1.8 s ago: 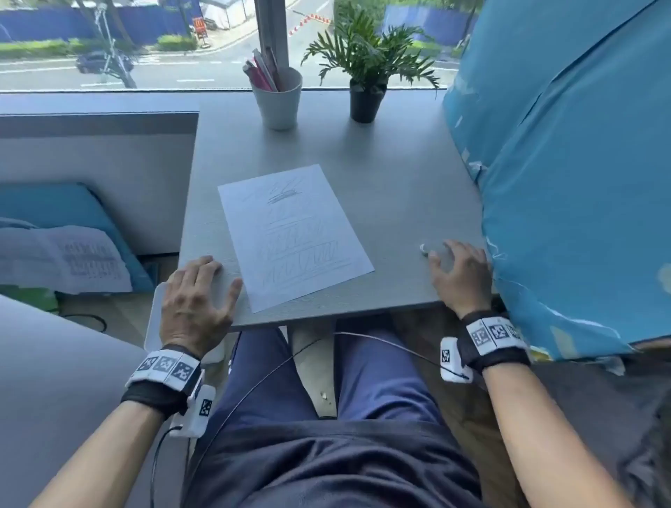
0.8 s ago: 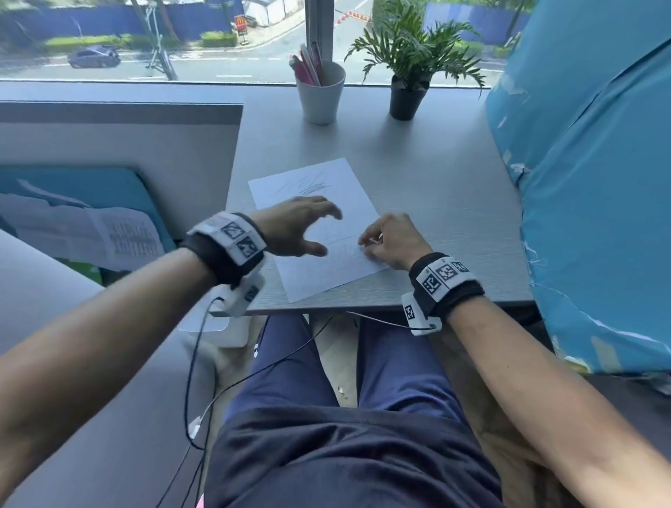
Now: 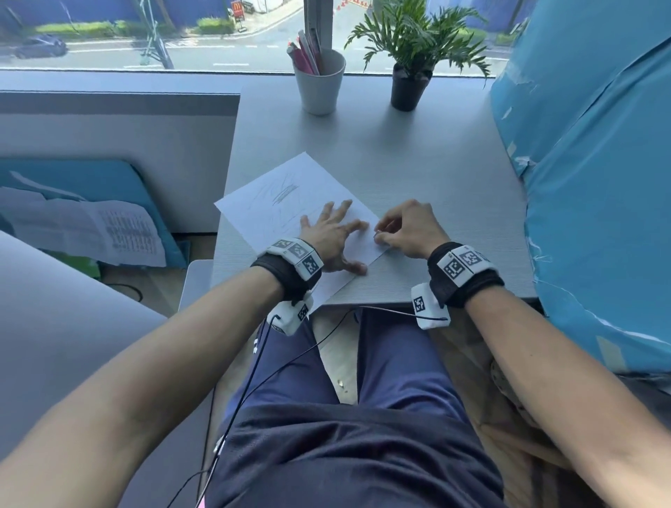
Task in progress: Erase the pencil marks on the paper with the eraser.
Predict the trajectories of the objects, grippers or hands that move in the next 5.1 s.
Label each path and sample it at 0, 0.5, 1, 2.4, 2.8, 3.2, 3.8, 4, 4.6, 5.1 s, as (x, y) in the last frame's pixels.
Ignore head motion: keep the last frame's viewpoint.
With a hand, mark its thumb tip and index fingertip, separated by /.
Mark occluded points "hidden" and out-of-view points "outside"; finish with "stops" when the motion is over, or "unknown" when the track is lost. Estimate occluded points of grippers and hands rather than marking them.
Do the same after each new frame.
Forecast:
small white eraser: (375, 235) (368, 237) (376, 232) (362, 244) (375, 226) (368, 229) (377, 220) (374, 222) (355, 241) (354, 240)
left hand: (367, 274)/(367, 224) (368, 272)/(367, 221) (371, 271)/(368, 220) (370, 271)/(366, 219) (373, 271)/(368, 219) (373, 271)/(367, 219) (373, 270)/(366, 215) (373, 270)/(365, 214) (372, 271)/(364, 215) (374, 270)/(356, 210)
right hand: (379, 237)/(378, 233) (374, 236)/(371, 234) (379, 235)/(376, 231) (366, 247)/(362, 242) (377, 229)/(373, 224) (372, 231)/(370, 226) (376, 223)/(374, 219) (373, 225)/(371, 221) (360, 242)/(357, 237) (359, 239)/(357, 234)

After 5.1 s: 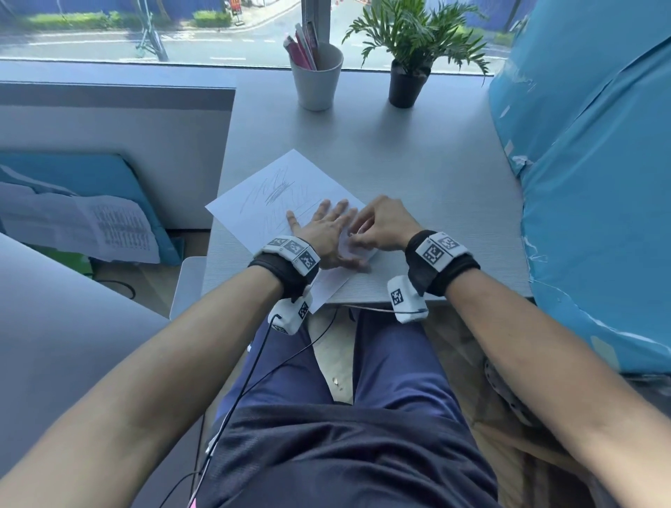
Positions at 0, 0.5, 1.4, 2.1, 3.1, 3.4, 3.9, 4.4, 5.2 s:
small white eraser: (350, 238) (353, 233) (357, 225) (344, 244) (349, 251) hidden hidden hidden hidden
left hand: (370, 269)/(352, 208) (369, 269)/(352, 206) (343, 275)/(353, 223) (339, 277)/(345, 211) (337, 280)/(348, 215) (338, 280)/(348, 215) (339, 279)/(343, 210) (338, 281)/(345, 213) (334, 293)/(345, 213)
right hand: (355, 237)/(353, 232) (358, 230)/(356, 225) (358, 228)/(357, 222) (348, 245)/(346, 241) (353, 252)/(350, 248) (354, 241)/(351, 235) (349, 252)/(344, 246) (346, 252)/(341, 248) (343, 252)/(339, 247)

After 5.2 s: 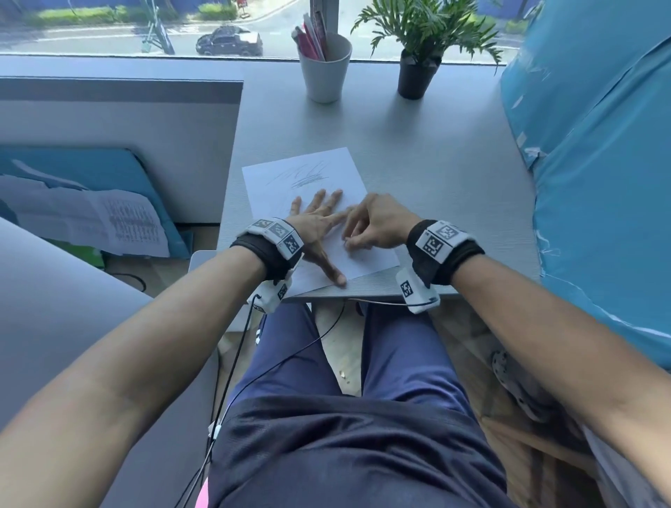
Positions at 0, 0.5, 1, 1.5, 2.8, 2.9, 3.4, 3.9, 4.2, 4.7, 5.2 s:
left hand: (343, 286)/(353, 206) (343, 287)/(352, 205) (343, 287)/(353, 205) (345, 287)/(348, 202) (346, 289)/(347, 201) (346, 288)/(348, 199) (346, 286)/(342, 197) (348, 286)/(340, 195) (349, 287)/(341, 196) (331, 287)/(342, 206) (340, 283)/(339, 200)
right hand: (351, 245)/(348, 241) (351, 237)/(348, 232) (350, 228)/(348, 222) (350, 243)/(345, 238) (342, 255)/(338, 250) (340, 240)/(337, 234) (339, 254)/(336, 247) (333, 257)/(332, 251) (334, 258)/(331, 251) (338, 242)/(336, 236) (341, 254)/(338, 248)

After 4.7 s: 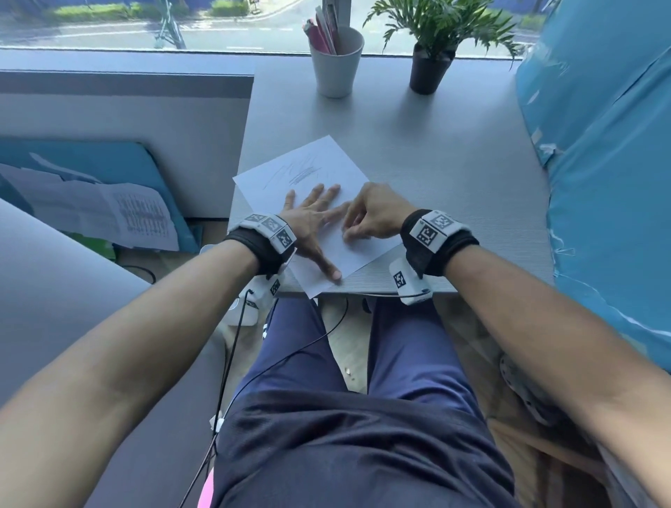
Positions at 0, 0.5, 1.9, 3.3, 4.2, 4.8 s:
left hand: (338, 283)/(351, 202) (348, 279)/(348, 195) (363, 279)/(356, 194) (364, 282)/(365, 202) (369, 281)/(368, 203) (370, 281)/(369, 202)
right hand: (346, 238)/(344, 231) (349, 249)/(347, 243) (358, 239)/(355, 234) (370, 216)/(370, 210) (372, 222)/(371, 217) (375, 221)/(373, 215)

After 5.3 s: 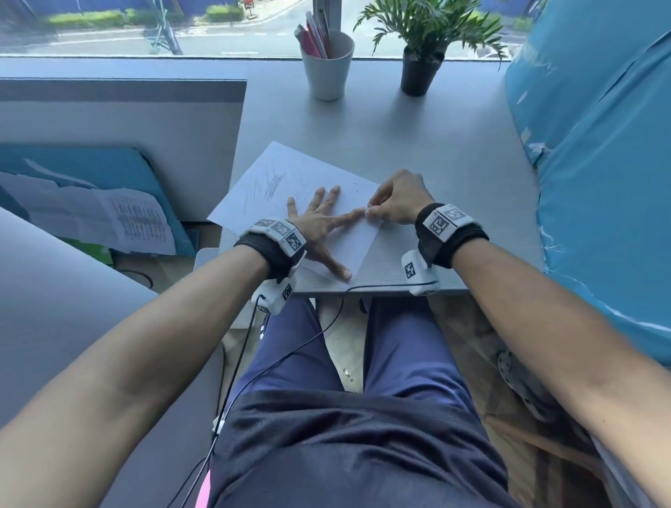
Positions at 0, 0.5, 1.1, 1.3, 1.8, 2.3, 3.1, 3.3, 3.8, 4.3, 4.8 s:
white paper sheet with pencil marks: (304, 213) (301, 212) (301, 213) (301, 214) (301, 213) (300, 212) (299, 212) (300, 211) (340, 202) stops
small white eraser: (367, 212) (355, 235) (350, 237) (344, 247) (338, 256) (368, 214) (347, 214) (351, 221) (345, 236) (340, 216) (338, 232)
left hand: (350, 281)/(361, 208) (347, 285)/(357, 208) (345, 289)/(357, 208) (343, 291)/(357, 208) (342, 291)/(356, 207) (334, 221)/(319, 182) (344, 276)/(334, 199) (335, 268)/(327, 196) (329, 245)/(331, 197) (337, 263)/(336, 199) (336, 263)/(335, 199)
right hand: (367, 213)/(370, 207) (356, 239)/(355, 234) (351, 243)/(350, 237) (347, 250)/(344, 244) (340, 259)/(339, 253) (367, 217)/(368, 214) (347, 219)/(347, 214) (353, 224)/(352, 220) (344, 241)/(346, 235) (339, 222)/(342, 216) (339, 236)/(338, 229)

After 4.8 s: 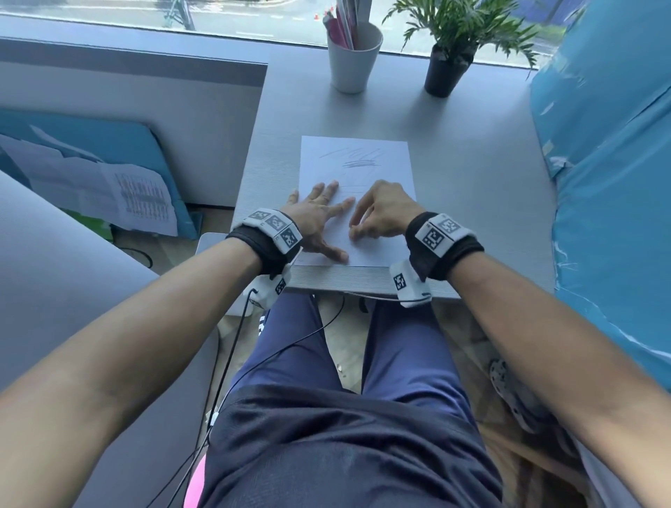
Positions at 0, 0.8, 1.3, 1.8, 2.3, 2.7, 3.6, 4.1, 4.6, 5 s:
white paper sheet with pencil marks: (355, 199) (355, 199) (355, 199) (355, 198) (356, 199) (353, 198) (343, 194) stops
small white eraser: (352, 230) (344, 231) (353, 216) (339, 238) hidden hidden (341, 212) (334, 242) hidden hidden
left hand: (348, 262)/(351, 196) (351, 265)/(350, 196) (351, 266)/(351, 197) (352, 265)/(349, 194) (354, 264)/(343, 189) (356, 263)/(337, 186) (342, 268)/(336, 193) (342, 269)/(335, 193) (342, 268)/(329, 188) (341, 269)/(327, 189)
right hand: (353, 235)/(353, 227) (345, 235)/(343, 227) (353, 222)/(352, 214) (342, 241)/(339, 233) (339, 230)/(340, 220) (344, 241)/(343, 232) (340, 216)/(341, 210) (335, 245)/(332, 238) (334, 229)/(333, 221) (333, 226)/(332, 217)

